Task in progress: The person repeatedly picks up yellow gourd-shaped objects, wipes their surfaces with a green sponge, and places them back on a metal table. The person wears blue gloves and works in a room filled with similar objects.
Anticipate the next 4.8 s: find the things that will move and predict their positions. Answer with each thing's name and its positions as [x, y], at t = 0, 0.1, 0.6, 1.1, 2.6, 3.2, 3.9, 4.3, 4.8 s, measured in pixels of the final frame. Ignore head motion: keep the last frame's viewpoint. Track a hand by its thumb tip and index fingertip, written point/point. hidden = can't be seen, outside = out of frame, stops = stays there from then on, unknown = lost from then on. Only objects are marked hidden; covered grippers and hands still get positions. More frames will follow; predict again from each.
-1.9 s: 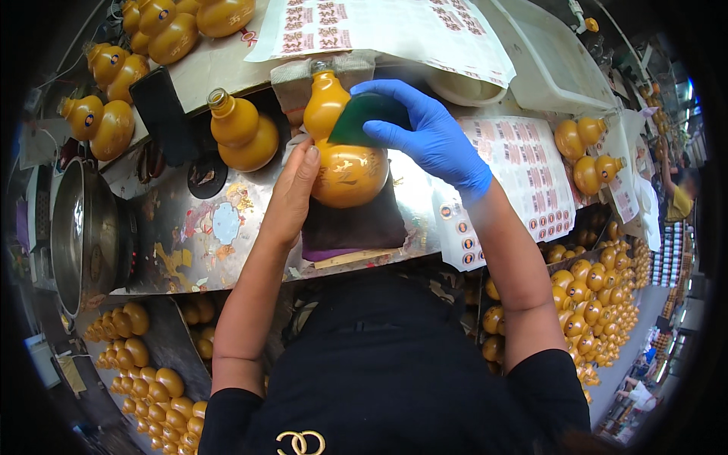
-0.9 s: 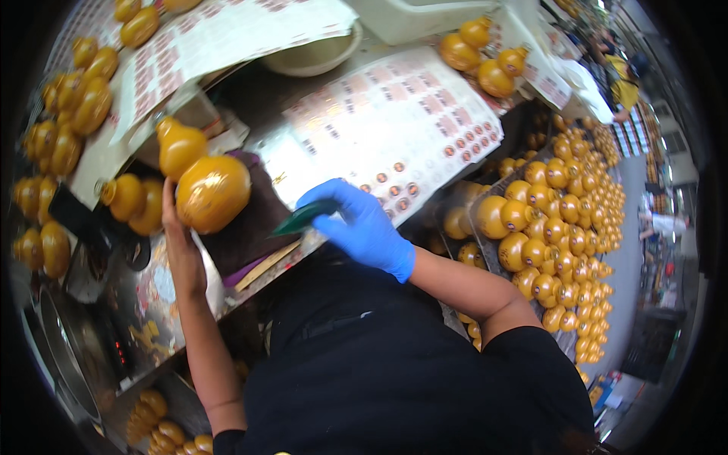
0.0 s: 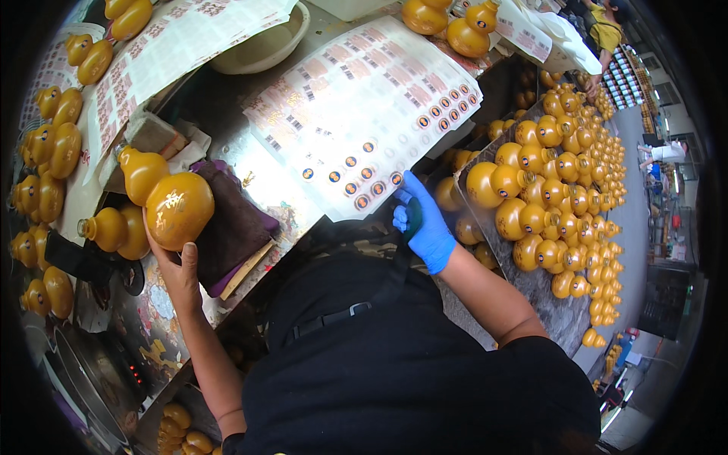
green scraper pad: [412, 216] [406, 220] [379, 150] [165, 134] [220, 170] [214, 171] stops
round blue and orange sticker: [396, 179] [396, 178] [329, 123] hidden [166, 170] stops
left hand: [187, 241]/[152, 214] [187, 241]/[152, 214] [146, 204]/[137, 184] [134, 196]/[133, 171] [140, 182]/[144, 166] [140, 182]/[147, 165] [138, 178]/[148, 165] [139, 176]/[148, 166] [134, 182]/[146, 166]
right hand: [405, 177]/[400, 186] [398, 183]/[396, 189] [327, 125]/[332, 121] [142, 178]/[140, 168] [149, 173]/[172, 162] [147, 170]/[172, 165] [142, 169]/[174, 168] [144, 166]/[174, 169] [149, 159]/[174, 168]

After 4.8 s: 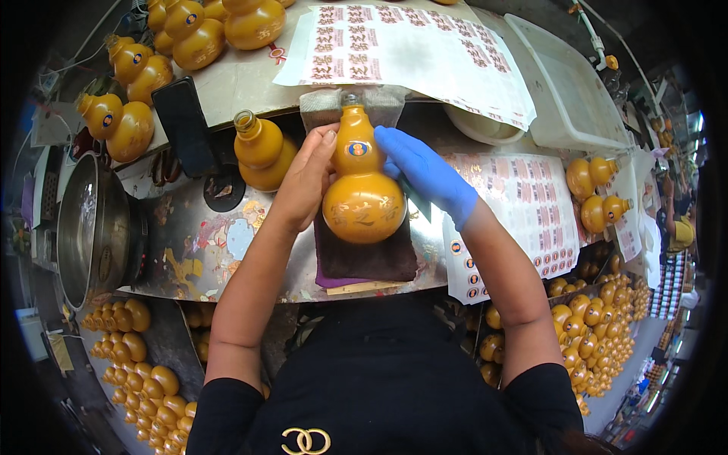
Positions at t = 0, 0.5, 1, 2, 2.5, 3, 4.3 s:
yellow gourd-shaped bottle: [362, 182] [362, 186] [365, 179] [366, 179] [367, 183] [365, 174] [232, 33]
green scraper pad: [417, 198] [416, 202] [433, 173] [378, 114] [359, 118] [360, 188] [475, 192]
round blue and orange sticker: [357, 149] [357, 153] [361, 145] [362, 145] [364, 148] [364, 142] [231, 23]
left hand: [340, 137]/[346, 128] [350, 153]/[346, 130] [343, 133]/[356, 129] [339, 142]/[355, 127] [363, 161]/[363, 133] [315, 124]/[355, 126] outside
right hand: [374, 136]/[373, 156] [366, 152]/[373, 157] [436, 126]/[413, 144] [379, 110]/[380, 90] [356, 109]/[346, 91] [380, 199]/[366, 193] [487, 186]/[486, 168]

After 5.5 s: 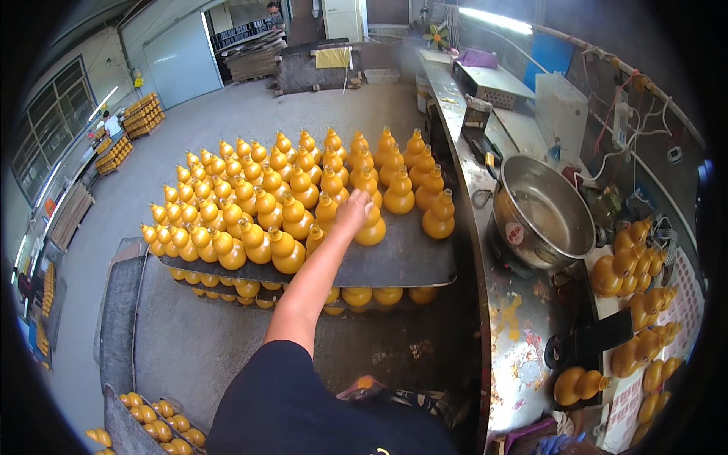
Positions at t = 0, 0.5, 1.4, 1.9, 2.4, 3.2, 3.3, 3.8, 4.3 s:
yellow gourd-shaped bottle: [369, 223] [482, 158] [519, 182] [530, 190] [603, 261] [563, 442] stops
left hand: [372, 205]/[367, 201] [453, 125]/[453, 128] [543, 207]/[543, 206] [549, 182]/[550, 175] [631, 209]/[627, 204] [534, 442]/[575, 437] [535, 442]/[575, 438] [537, 448]/[576, 436] [531, 451]/[575, 435]
right hand: [585, 443]/outside outside outside outside outside outside outside outside outside

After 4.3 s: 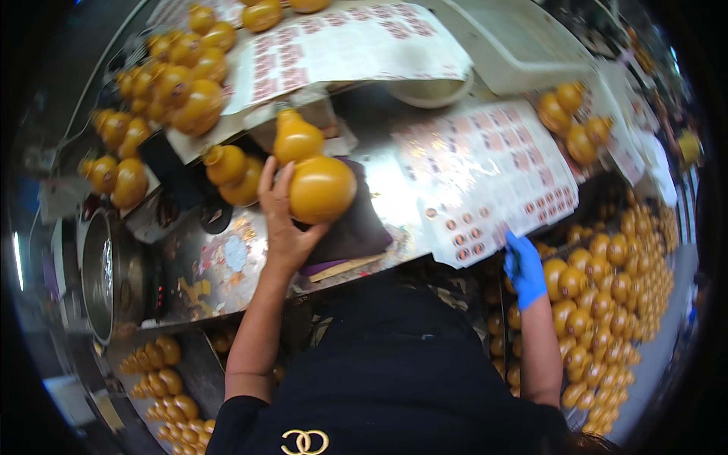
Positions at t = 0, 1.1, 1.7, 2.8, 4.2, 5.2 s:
green scraper pad: hidden [369, 231] [388, 224] [390, 227] [385, 226] [351, 207]
barcode and text decal: [502, 234] [316, 206] [323, 201] [325, 202] [326, 198] [320, 202]
left hand: [331, 215]/[291, 165] [337, 219]/[277, 164] [292, 181]/[285, 159] [314, 205]/[283, 165] [311, 199]/[283, 165] [314, 206]/[284, 166]
right hand: [511, 236]/[507, 229] [323, 199]/[328, 191] [333, 174]/[346, 161] [337, 199]/[342, 164] [331, 192]/[339, 164] [347, 212]/[358, 185]

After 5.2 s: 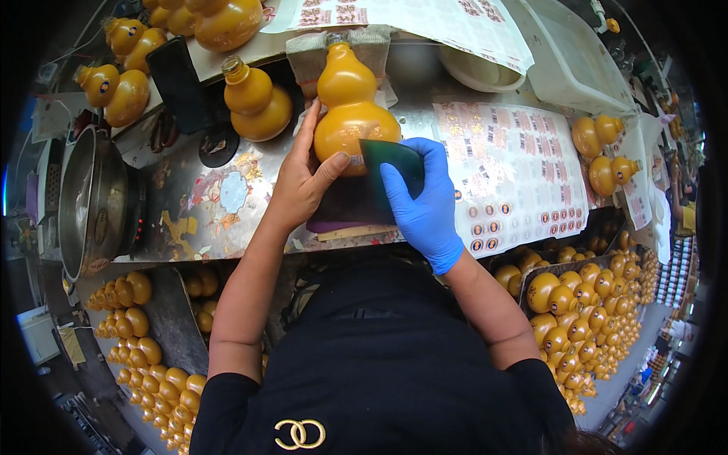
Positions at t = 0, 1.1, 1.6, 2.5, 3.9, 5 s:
green scraper pad: [390, 166] [424, 177] [418, 173] [422, 169] [407, 186] [399, 154]
left hand: [349, 154]/[319, 103] [347, 124]/[328, 99] [352, 109]/[325, 87] [349, 116]/[338, 97] [341, 117]/[332, 103] [339, 137]/[314, 99]
right hand: [385, 170]/[404, 145] [371, 128]/[367, 127] [378, 115]/[365, 127] [371, 121]/[359, 132] [370, 125]/[373, 125] [392, 154]/[410, 134]

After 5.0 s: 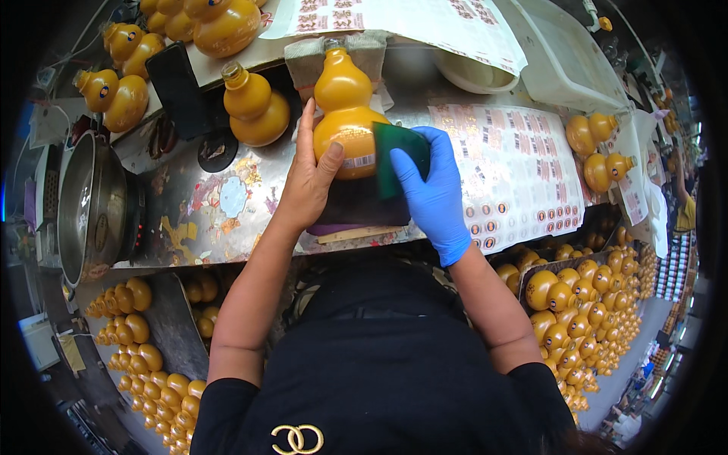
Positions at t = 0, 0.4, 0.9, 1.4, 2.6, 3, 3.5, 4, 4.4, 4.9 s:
green scraper pad: [397, 156] [354, 171] [362, 117] [349, 124] [403, 104] [401, 132] [362, 180] [480, 103] [475, 63] [463, 112]
red lettering decal: hidden hidden hidden hidden hidden hidden hidden outside [447, 15] [435, 38]
left hand: [338, 140]/[313, 103] [314, 127]/[319, 101] unknown
right hand: [390, 156]/[407, 135] [371, 197]/[350, 182] [364, 123]/[355, 95] [349, 123]/[332, 101] [395, 105]/[405, 86] [398, 128]/[419, 107] [377, 211]/[352, 202] [481, 53]/[461, 64] [469, 28]/[457, 19] [454, 69]/[445, 40]

